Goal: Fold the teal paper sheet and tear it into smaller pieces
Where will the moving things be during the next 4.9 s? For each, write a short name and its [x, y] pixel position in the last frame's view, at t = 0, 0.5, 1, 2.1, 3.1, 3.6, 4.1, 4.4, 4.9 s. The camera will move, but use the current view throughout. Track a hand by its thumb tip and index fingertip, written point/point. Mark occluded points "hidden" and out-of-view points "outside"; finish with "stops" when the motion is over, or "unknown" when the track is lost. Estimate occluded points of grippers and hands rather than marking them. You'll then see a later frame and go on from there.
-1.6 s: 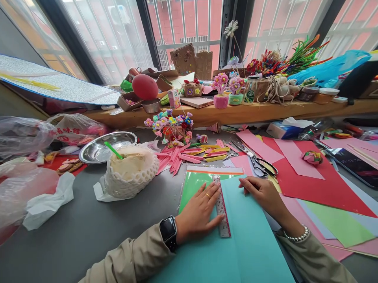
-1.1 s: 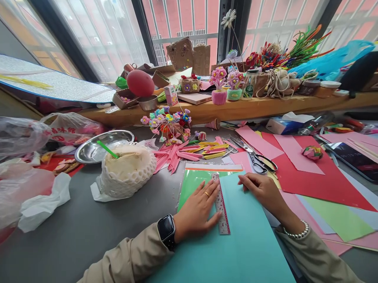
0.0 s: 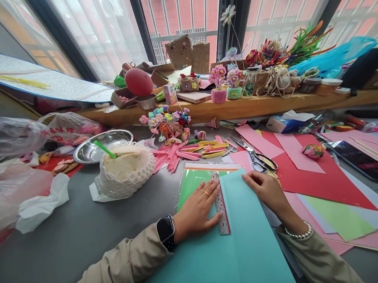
large folded teal paper sheet: [227, 241] [227, 241] [226, 244] [225, 242] [222, 246] [221, 249] [220, 248] [213, 252] [208, 255]
right hand: [242, 176]/[246, 185] [242, 175]/[245, 185] [243, 177]/[244, 183] [243, 176]/[244, 183] [234, 178]/[234, 182] [226, 183]/[227, 189] [231, 187]/[234, 191] [227, 195]/[224, 201] [233, 212]/[228, 222]

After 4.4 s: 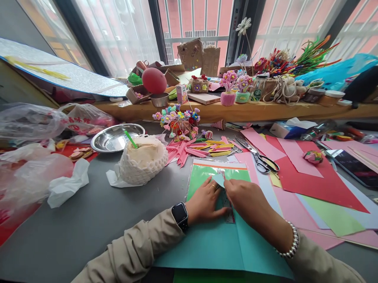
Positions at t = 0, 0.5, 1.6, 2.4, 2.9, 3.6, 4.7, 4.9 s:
large folded teal paper sheet: [220, 236] [215, 237] [224, 211] [222, 200] stops
clear pink patterned ruler: [226, 200] [226, 200] [223, 183] [234, 209] stops
left hand: [231, 212]/[229, 187] [229, 211]/[229, 185] [230, 200]/[224, 172] [240, 234]/[232, 193] stops
right hand: [233, 188]/[230, 193] [239, 202]/[235, 211] [250, 187]/[259, 196] [250, 186]/[250, 190] [253, 184]/[252, 188] [254, 184]/[252, 187] [253, 186]/[252, 189] [252, 193]/[260, 201]

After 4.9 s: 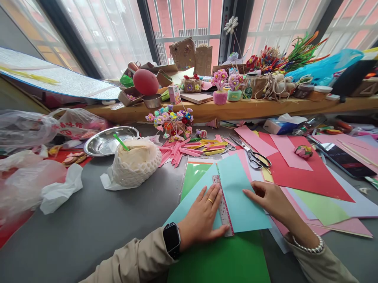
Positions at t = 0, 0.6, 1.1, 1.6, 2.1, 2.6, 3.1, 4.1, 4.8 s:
large folded teal paper sheet: [215, 198] [195, 203] [197, 192] [197, 201] [204, 208] [178, 208] [191, 211] [181, 182] [202, 207]
rectangular teal paper strip: hidden [219, 190] [203, 210] [290, 223] [236, 168] [275, 137] [269, 145] stops
clear pink patterned ruler: [224, 206] [224, 206] [224, 206] [222, 213] [203, 201] [184, 190] [196, 197] [203, 189] hidden
left hand: [229, 229]/[225, 193] [229, 230]/[226, 197] [227, 222]/[223, 193] [229, 229]/[224, 194] [209, 222]/[206, 184] [190, 197]/[184, 174] [197, 199]/[191, 175] [186, 156]/[183, 159] [193, 174]/[192, 177]
right hand: [243, 190]/[252, 197] [235, 204]/[238, 214] [245, 228]/[243, 239] [244, 200]/[248, 215] [243, 183]/[241, 184] [279, 141]/[279, 139] [256, 160]/[257, 160] [269, 161]/[268, 163] [232, 151]/[231, 149]

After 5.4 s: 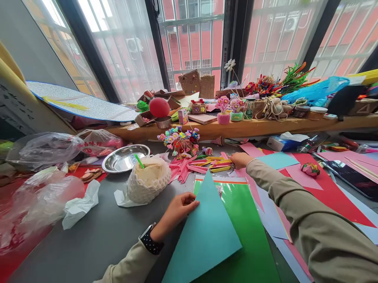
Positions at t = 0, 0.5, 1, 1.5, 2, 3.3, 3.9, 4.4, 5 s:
large folded teal paper sheet: [205, 234] [212, 236] [219, 231] [224, 228] [222, 238] [215, 238] [215, 238] stops
small metal scissors: [230, 163] [238, 164] [233, 174] [240, 177] [230, 185] [229, 209] stops
left hand: [202, 203]/[198, 203] [217, 199]/[207, 200] [218, 197]/[220, 188] [224, 198]/[223, 188] [225, 198]/[225, 191] [218, 192]/[217, 197] [218, 193]/[218, 197] [218, 192]/[219, 197] [220, 195]/[220, 200]
right hand: [230, 164]/[228, 160] [239, 171]/[240, 172] [239, 181]/[234, 178] [237, 182]/[237, 185] [229, 189]/[236, 198] [232, 213]/[245, 224] [232, 213]/[246, 223] [231, 210]/[242, 222] [233, 213]/[243, 223]

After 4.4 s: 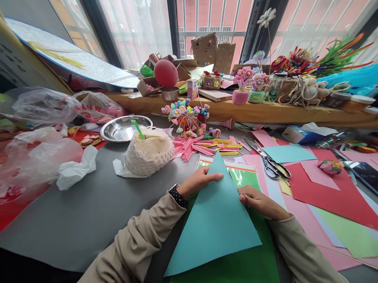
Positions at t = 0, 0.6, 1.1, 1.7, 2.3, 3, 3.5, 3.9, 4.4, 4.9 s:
large folded teal paper sheet: [215, 220] [216, 223] [216, 224] [216, 226] [216, 226] [216, 228] [216, 230] stops
left hand: [224, 176]/[223, 180] [226, 179]/[224, 183] [227, 180]/[225, 184] [228, 181]/[226, 185] [227, 181]/[226, 186] [228, 184]/[226, 188] [229, 186]/[226, 190] [231, 189]/[228, 191] [230, 188]/[229, 190] [229, 178]/[223, 190]

